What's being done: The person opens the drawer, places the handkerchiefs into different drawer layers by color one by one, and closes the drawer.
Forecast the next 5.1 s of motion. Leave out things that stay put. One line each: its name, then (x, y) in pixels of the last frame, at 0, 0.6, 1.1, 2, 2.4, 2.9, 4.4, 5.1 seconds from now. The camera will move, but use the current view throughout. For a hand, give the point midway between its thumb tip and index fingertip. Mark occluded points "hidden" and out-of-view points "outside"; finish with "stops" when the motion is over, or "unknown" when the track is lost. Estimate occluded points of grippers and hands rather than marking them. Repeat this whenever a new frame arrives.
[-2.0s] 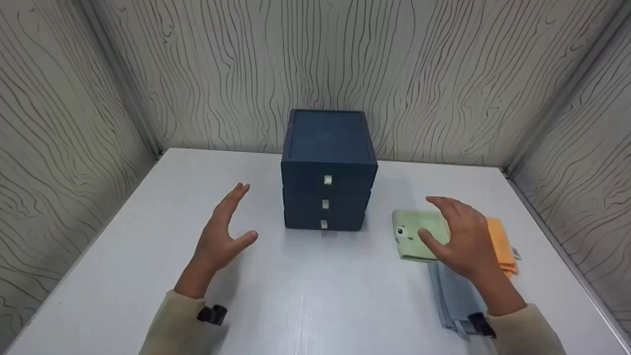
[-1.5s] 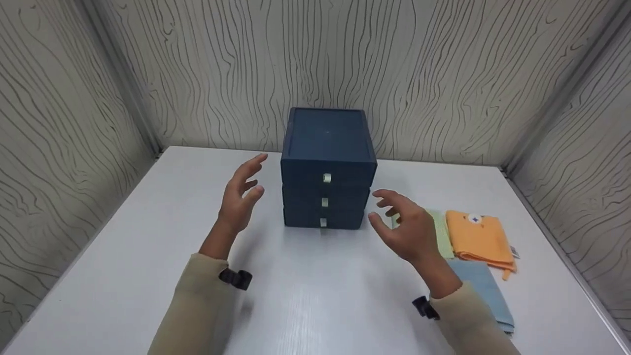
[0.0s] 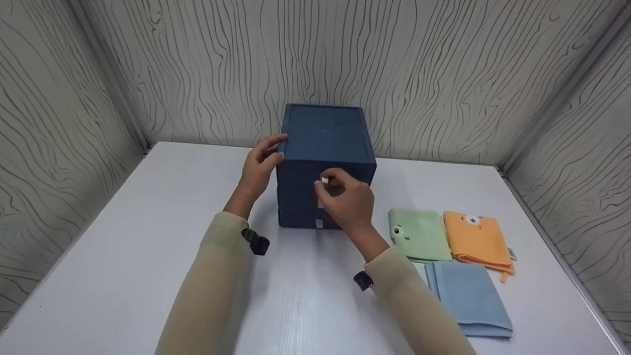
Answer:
dark blue drawer with pale pull tab: (324, 175) (324, 174) (325, 175) (326, 182) (326, 188) (326, 196) (325, 213) (325, 212)
right hand: (326, 188) (328, 188) (330, 190) (330, 201) (331, 209) (331, 216) (331, 238) (331, 238)

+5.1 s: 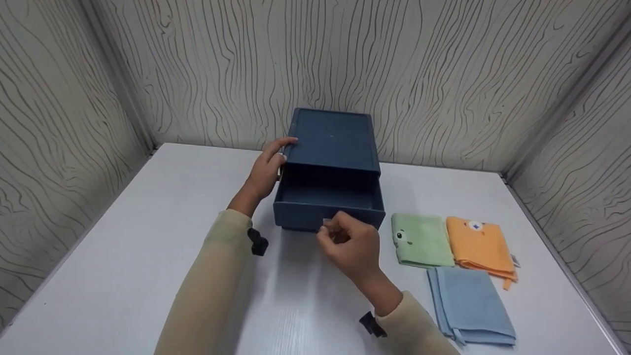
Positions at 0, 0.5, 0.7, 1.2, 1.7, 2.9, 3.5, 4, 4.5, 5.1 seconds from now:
right hand: (335, 240) (338, 237) (340, 236) (338, 238) (337, 241) (393, 231) (407, 220) (407, 225) (405, 237) (405, 249)

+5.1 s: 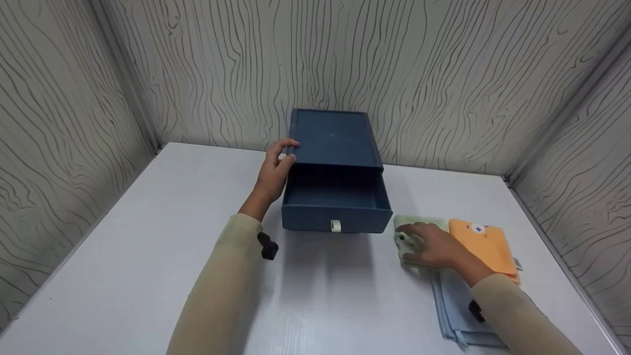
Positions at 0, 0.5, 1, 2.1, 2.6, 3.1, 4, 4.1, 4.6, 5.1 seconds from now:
green handkerchief with cartoon face: (422, 242) (422, 242) (423, 241) (423, 240) (423, 239) (421, 237) (429, 236) (428, 235) (422, 225) (420, 215)
right hand: (407, 251) (405, 257) (405, 260) (411, 257) (413, 256) (416, 254) (436, 235) (438, 233) (438, 219) (439, 209)

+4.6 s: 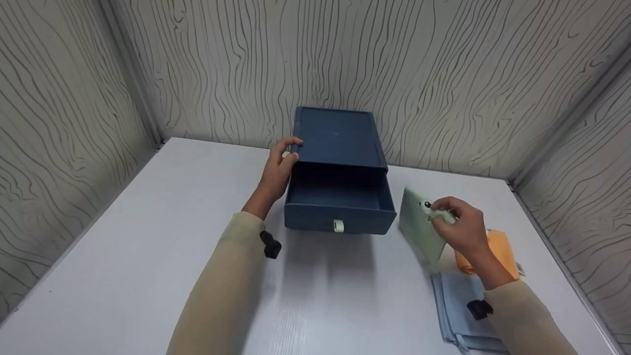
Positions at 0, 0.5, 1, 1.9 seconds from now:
green handkerchief with cartoon face: (427, 228) (426, 217) (427, 195) (417, 138)
right hand: (441, 221) (443, 212) (453, 196) (455, 147)

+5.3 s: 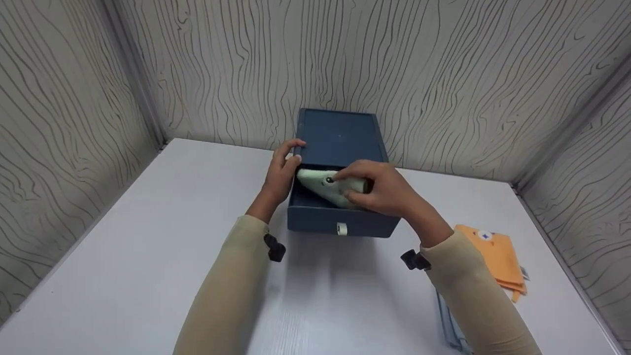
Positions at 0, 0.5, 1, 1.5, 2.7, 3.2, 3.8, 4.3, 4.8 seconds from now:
right hand: (349, 194) (353, 195) (355, 190) (348, 190) (357, 206) (360, 226) (352, 242) (346, 247) (343, 244)

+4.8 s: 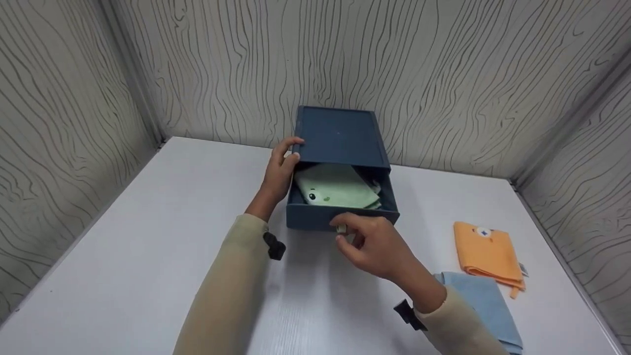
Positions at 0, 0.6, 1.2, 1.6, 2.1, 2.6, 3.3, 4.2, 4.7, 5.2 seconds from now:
dark blue drawer with pale pull tab: (342, 219) (341, 216) (341, 215) (341, 214) (340, 212) (340, 206) (340, 196) (339, 187) (339, 182) (339, 180)
right hand: (342, 242) (344, 238) (344, 236) (344, 235) (344, 232) (343, 226) (343, 215) (340, 207) (340, 202) (341, 199)

